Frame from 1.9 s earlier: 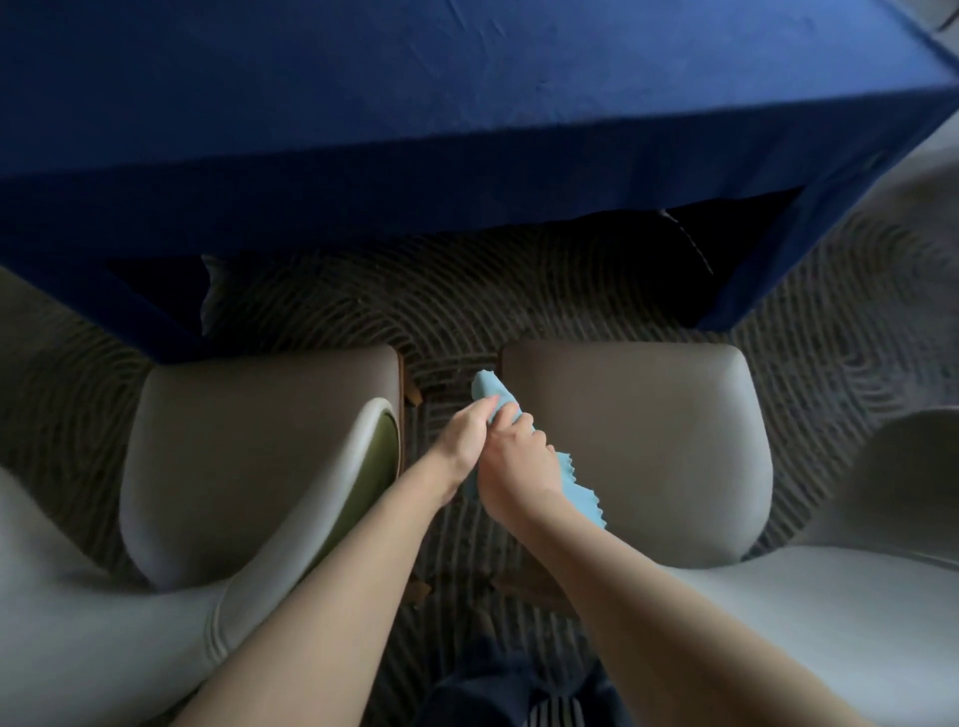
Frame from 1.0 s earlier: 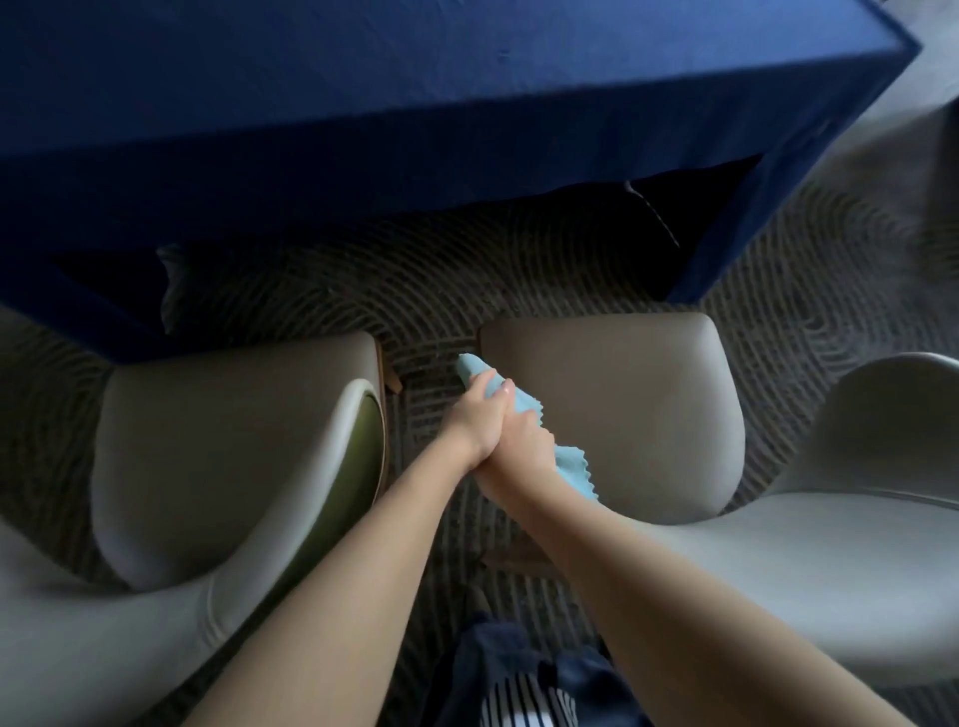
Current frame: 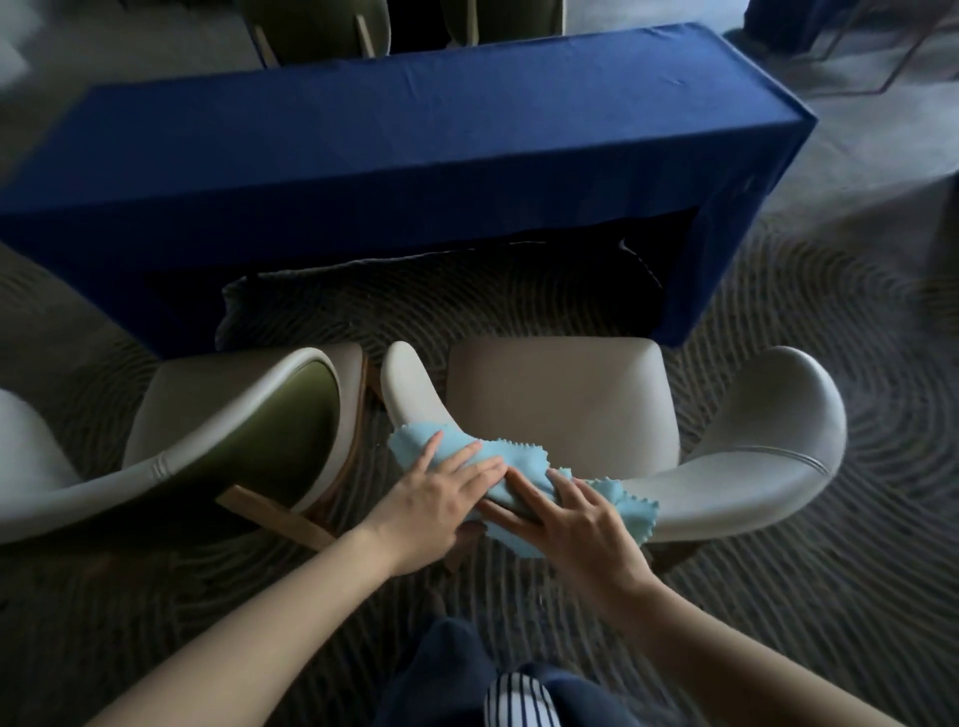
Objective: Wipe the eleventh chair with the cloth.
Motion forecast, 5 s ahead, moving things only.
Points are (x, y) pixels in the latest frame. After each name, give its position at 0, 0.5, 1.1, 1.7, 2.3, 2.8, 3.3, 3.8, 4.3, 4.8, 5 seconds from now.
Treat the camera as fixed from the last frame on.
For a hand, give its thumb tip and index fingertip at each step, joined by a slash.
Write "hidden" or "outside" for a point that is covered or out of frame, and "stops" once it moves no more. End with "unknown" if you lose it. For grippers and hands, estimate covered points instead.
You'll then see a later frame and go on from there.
light blue cloth: (521, 484) (597, 506) (673, 501) (732, 461) (767, 481) (766, 435) (766, 413) (767, 407) (778, 417) (758, 446) (732, 466)
left hand: (468, 536)/(496, 472) (578, 573)/(592, 498) (697, 563)/(695, 497) (796, 448)/(775, 410) (809, 523)/(782, 428) (815, 459)/(781, 394) (808, 401)/(759, 373) (817, 391)/(761, 372) (822, 458)/(780, 391) (754, 510)/(766, 440) (720, 506)/(739, 458)
right hand: (545, 522)/(482, 492) (655, 544)/(636, 478) (768, 515)/(746, 464) (813, 466)/(780, 394) (793, 443)/(802, 447) (789, 388)/(800, 395) (760, 367)/(755, 363) (758, 350)/(763, 326) (808, 377)/(767, 380) (800, 436)/(752, 428) (760, 464)/(732, 456)

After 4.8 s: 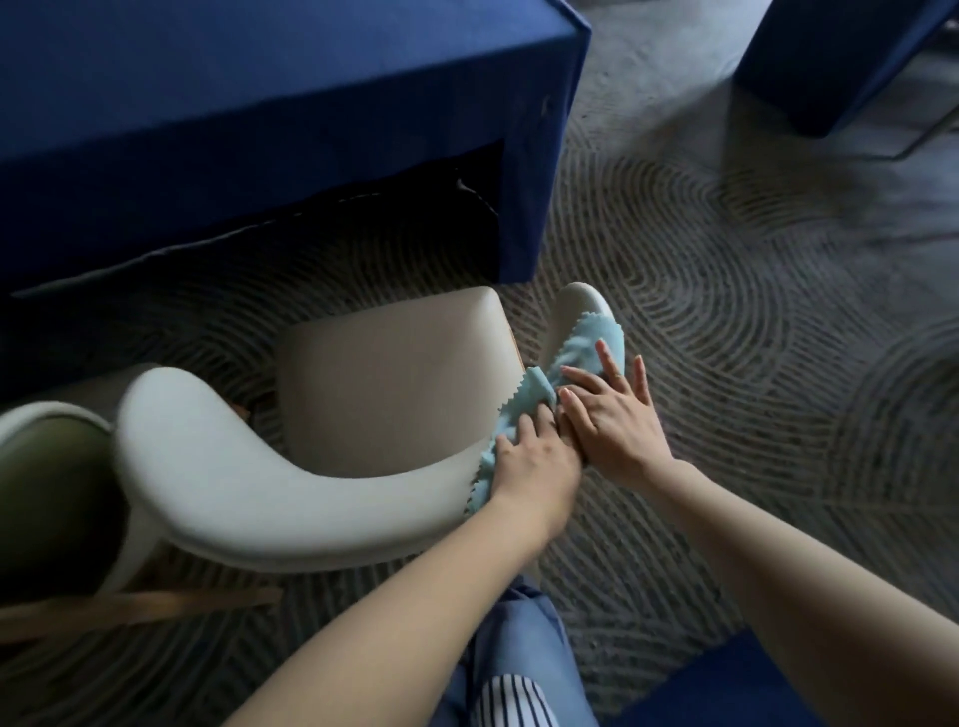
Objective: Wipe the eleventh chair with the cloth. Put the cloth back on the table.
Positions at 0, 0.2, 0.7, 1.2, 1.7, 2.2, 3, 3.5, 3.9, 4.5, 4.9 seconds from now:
light blue cloth: (547, 402) (521, 432) (411, 494) (314, 514) (228, 492) (191, 439) (182, 414) (141, 337) (162, 254) (556, 485) hidden
left hand: (553, 465)/(555, 392) (516, 475)/(529, 420) (376, 557)/(391, 526) (246, 559)/(282, 521) (147, 481)/(203, 438) (109, 432)/(164, 393) (143, 393)/(165, 378) (108, 321)/(119, 308) (133, 227)/(160, 228) (671, 386)/(666, 354) unknown
right hand: (570, 390)/(547, 380) (528, 435)/(527, 416) (359, 560)/(415, 470) (293, 609)/(339, 534) (187, 522)/(203, 462) (153, 473)/(183, 412) (155, 379)/(170, 372) (156, 318)/(129, 307) (178, 226)/(150, 204) (628, 456)/(667, 365) unknown

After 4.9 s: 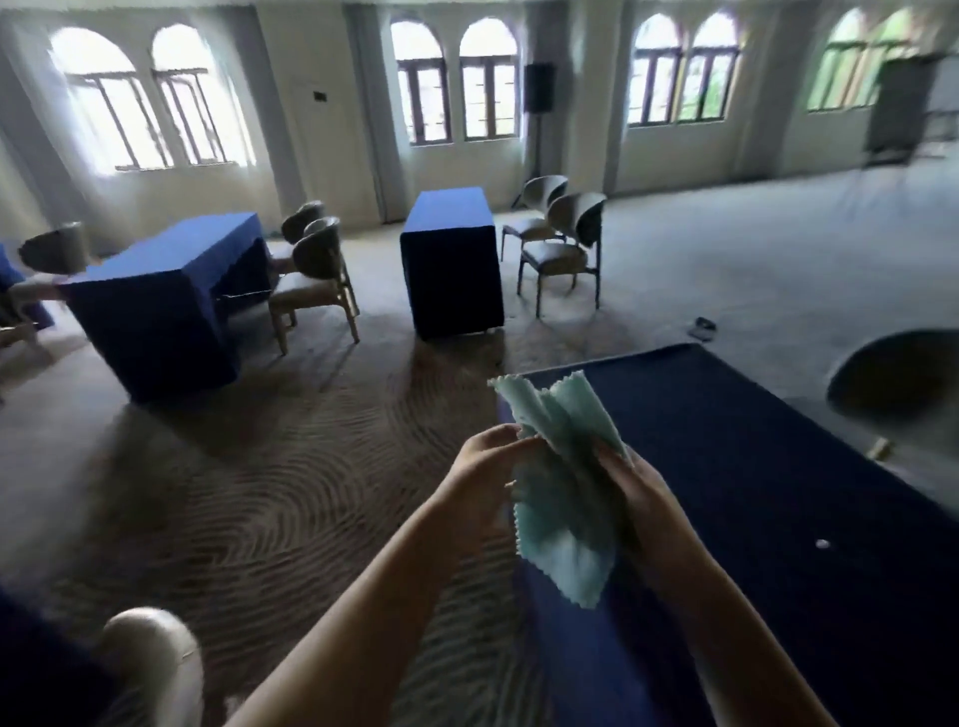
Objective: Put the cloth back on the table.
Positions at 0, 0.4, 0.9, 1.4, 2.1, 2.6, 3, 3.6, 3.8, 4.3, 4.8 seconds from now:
light blue cloth: (566, 483) (943, 626) outside hidden hidden hidden hidden hidden hidden hidden hidden
left hand: (552, 453)/(554, 449) (928, 577)/(906, 585) outside unknown
right hand: (585, 437)/(561, 442) outside unknown

